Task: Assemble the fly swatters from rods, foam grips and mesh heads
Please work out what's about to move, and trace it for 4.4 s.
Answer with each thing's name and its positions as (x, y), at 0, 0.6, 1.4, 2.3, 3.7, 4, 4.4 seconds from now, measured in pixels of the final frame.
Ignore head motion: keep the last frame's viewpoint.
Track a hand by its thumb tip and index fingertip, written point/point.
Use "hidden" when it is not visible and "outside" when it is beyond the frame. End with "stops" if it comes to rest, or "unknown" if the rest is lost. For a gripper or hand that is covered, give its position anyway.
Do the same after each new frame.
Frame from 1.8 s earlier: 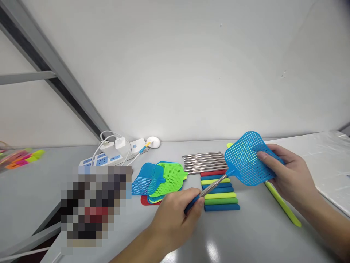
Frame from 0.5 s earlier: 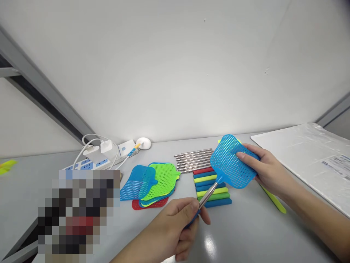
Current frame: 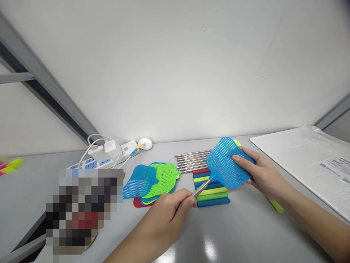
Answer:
blue fly swatter with telescopic rod: (209, 181) (207, 181) (218, 184) (229, 173) hidden hidden outside
left hand: (193, 197)/(193, 214) (186, 197)/(184, 202) (201, 207)/(199, 222) (191, 203)/(186, 221) unknown
right hand: (233, 157)/(227, 156) (233, 158)/(230, 161) (220, 174)/(237, 198) (229, 160)/(225, 172) unknown

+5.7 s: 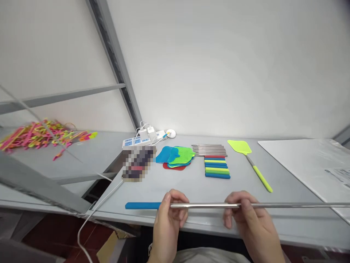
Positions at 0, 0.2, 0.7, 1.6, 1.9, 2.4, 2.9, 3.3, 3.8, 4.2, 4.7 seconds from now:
blue fly swatter with telescopic rod: (252, 205) (228, 186) (243, 194) (250, 188) (253, 192) (246, 191) (246, 170) (237, 172) (244, 186) (261, 202) (258, 194)
left hand: (169, 191)/(184, 205) (166, 181)/(167, 207) (160, 183)/(166, 202) (159, 184)/(163, 192) (144, 181)/(149, 200) (148, 183)/(149, 200) (164, 176)/(172, 196) (146, 178)/(152, 196) (144, 177)/(148, 197) (172, 181)/(179, 202) (167, 179)/(176, 196)
right hand: (243, 198)/(229, 201) (241, 185)/(227, 188) (241, 187)/(231, 191) (248, 185)/(239, 186) (249, 189)/(241, 189) (246, 189)/(240, 190) (210, 181)/(209, 181) (258, 170)/(248, 169) (249, 185)/(247, 185) (223, 198)/(223, 198) (292, 195)/(267, 188)

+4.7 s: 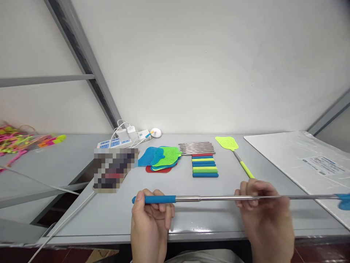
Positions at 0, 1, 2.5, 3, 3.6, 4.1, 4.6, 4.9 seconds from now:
blue fly swatter with telescopic rod: (246, 197) (267, 189) (247, 152) (250, 157) (238, 159) stops
telescopic metal rod: hidden hidden hidden hidden hidden (198, 144) (193, 143) (194, 130)
left hand: (144, 188)/(154, 208) (139, 181)/(141, 199) (183, 189)/(183, 196) (184, 188)/(183, 196) (185, 188)/(183, 193) (191, 186)/(194, 180) (193, 187)/(195, 180) (195, 190)/(196, 184)
right hand: (281, 194)/(255, 188) (318, 182)/(301, 173) (244, 163)/(247, 161) (250, 167)/(252, 165) (255, 168)/(255, 167) (193, 143)/(193, 140) (189, 144)/(188, 141) (193, 136)/(193, 132)

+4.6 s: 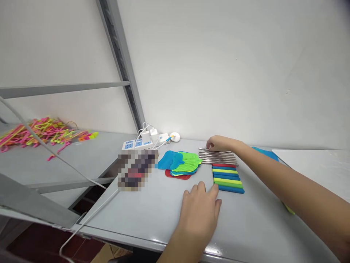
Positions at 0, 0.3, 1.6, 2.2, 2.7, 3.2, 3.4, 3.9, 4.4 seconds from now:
telescopic metal rod: (213, 150) (216, 136) (305, 193) (255, 205) (249, 209) (227, 231) (217, 238) (214, 234) (184, 189)
blue foam grip: (231, 190) (231, 190) (208, 212) (190, 219) (197, 230) (173, 245) (163, 247) (171, 246) (167, 217)
left hand: (216, 199)/(217, 191) (218, 203)/(218, 196) (204, 201)/(206, 201) (193, 220)/(198, 210) (203, 235)/(210, 221) (152, 210)/(175, 214) (137, 203)/(158, 217) (148, 202)/(166, 218) (174, 206)/(181, 226)
right hand: (209, 151)/(207, 147) (215, 142)/(215, 139) (311, 186)/(306, 167) (267, 203)/(264, 197) (247, 207)/(247, 204) (230, 231)/(229, 230) (212, 236)/(216, 240) (202, 238)/(207, 239) (174, 193)/(177, 197)

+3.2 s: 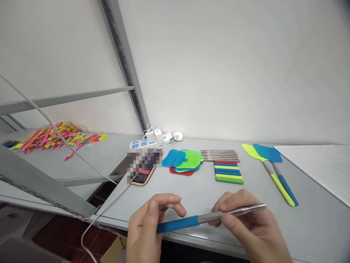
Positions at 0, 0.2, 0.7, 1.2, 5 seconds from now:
telescopic metal rod: (224, 214) (215, 220) (213, 217) (186, 181) (216, 204)
blue foam grip: (178, 224) (169, 226) (176, 226) (174, 205) (194, 222)
blue mesh swatter head: (173, 158) (173, 158) (173, 158) (173, 158) (267, 172)
left hand: (159, 198)/(179, 202) (146, 192)/(165, 204) (155, 192)/(172, 205) (178, 195)/(185, 213) (207, 219)/(207, 214)
right hand: (226, 214)/(226, 214) (210, 218)/(215, 223) (203, 220)/(207, 222) (178, 184)/(180, 189) (251, 182)/(255, 202)

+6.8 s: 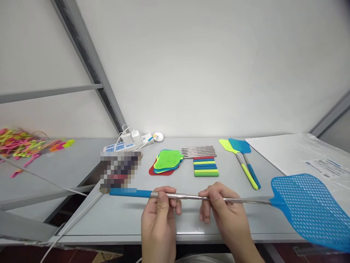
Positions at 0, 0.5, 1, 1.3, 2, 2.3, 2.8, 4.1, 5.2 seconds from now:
telescopic metal rod: (208, 199) (218, 181) (235, 180) (240, 181) (207, 185) (193, 183) (198, 188) (234, 158) (235, 158)
blue foam grip: (130, 193) (96, 201) (105, 197) (123, 199) (126, 197) (111, 198) (158, 197) (242, 167) (249, 176)
blue mesh swatter head: (312, 210) (324, 163) (336, 156) (334, 152) (292, 170) (282, 170) (245, 178) (223, 145) (229, 142)
left hand: (165, 191)/(174, 192) (137, 188)/(148, 187) (140, 187)/(150, 186) (112, 190)/(133, 190) (118, 187)/(134, 192) (102, 187)/(115, 194) (152, 185)/(170, 190) (182, 192)/(182, 189) (240, 194)/(237, 183)
right hand: (209, 190)/(200, 197) (243, 169)/(233, 176) (254, 170)/(244, 174) (275, 167)/(268, 175) (255, 173)/(239, 174) (275, 170)/(261, 168) (230, 178)/(219, 175) (239, 165)/(239, 169) (257, 169)/(258, 171)

